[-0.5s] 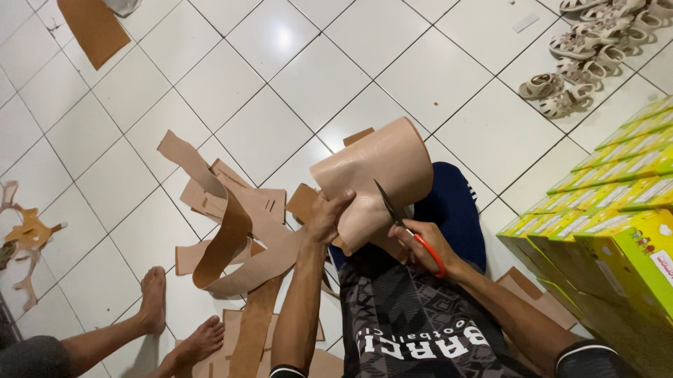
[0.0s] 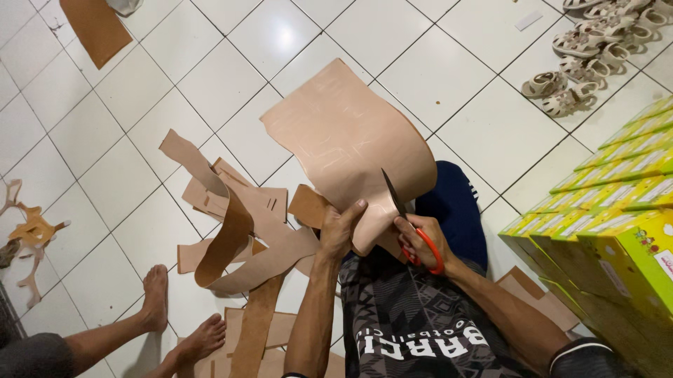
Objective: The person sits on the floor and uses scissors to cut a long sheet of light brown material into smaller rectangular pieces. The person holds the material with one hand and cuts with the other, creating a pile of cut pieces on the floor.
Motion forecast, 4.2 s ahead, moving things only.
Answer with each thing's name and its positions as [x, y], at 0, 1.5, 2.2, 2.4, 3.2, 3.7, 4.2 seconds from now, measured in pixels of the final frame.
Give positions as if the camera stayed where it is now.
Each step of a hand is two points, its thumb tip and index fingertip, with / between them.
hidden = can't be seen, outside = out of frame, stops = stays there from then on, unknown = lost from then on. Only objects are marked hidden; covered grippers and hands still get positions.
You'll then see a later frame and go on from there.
red-handled scissors: [407, 222] [402, 214] [404, 216] [404, 216] [404, 217] [398, 214] [400, 209]
long light brown sheet: [352, 158] [360, 159] [364, 164] [364, 166] [370, 181] [365, 178] [372, 186]
left hand: [361, 204]/[360, 189] [359, 201]/[353, 182] [357, 198]/[349, 179] [357, 199]/[348, 178] [353, 199]/[352, 183] [341, 183]/[343, 173] [354, 190]/[353, 178]

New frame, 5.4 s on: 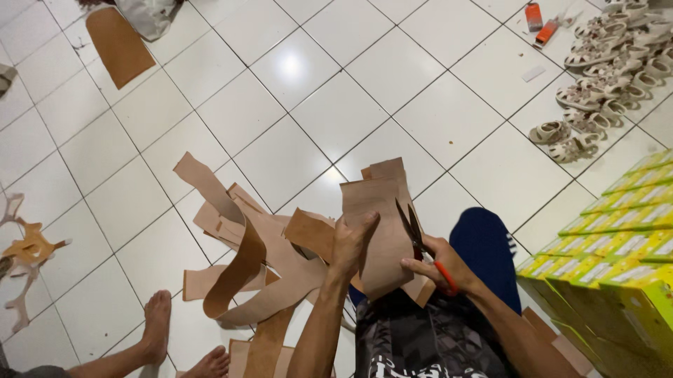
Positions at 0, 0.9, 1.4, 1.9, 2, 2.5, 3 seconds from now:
red-handled scissors: [421, 245] [446, 222] [554, 162] [527, 195] [470, 227] [452, 206] [417, 227]
long light brown sheet: [379, 229] [419, 202] [459, 180] [445, 200] [443, 209] [400, 225] [395, 223]
left hand: [368, 214]/[372, 203] [404, 220]/[398, 205] [387, 264]/[374, 259] [391, 226]/[381, 228] [400, 233]/[384, 223] [376, 247]/[361, 216] [365, 227]/[354, 203]
right hand: [403, 260]/[407, 246] [448, 204]/[425, 207] [546, 138]/[544, 140] [506, 170]/[499, 170] [451, 203]/[443, 205] [437, 199]/[440, 202] [398, 233]/[408, 231]

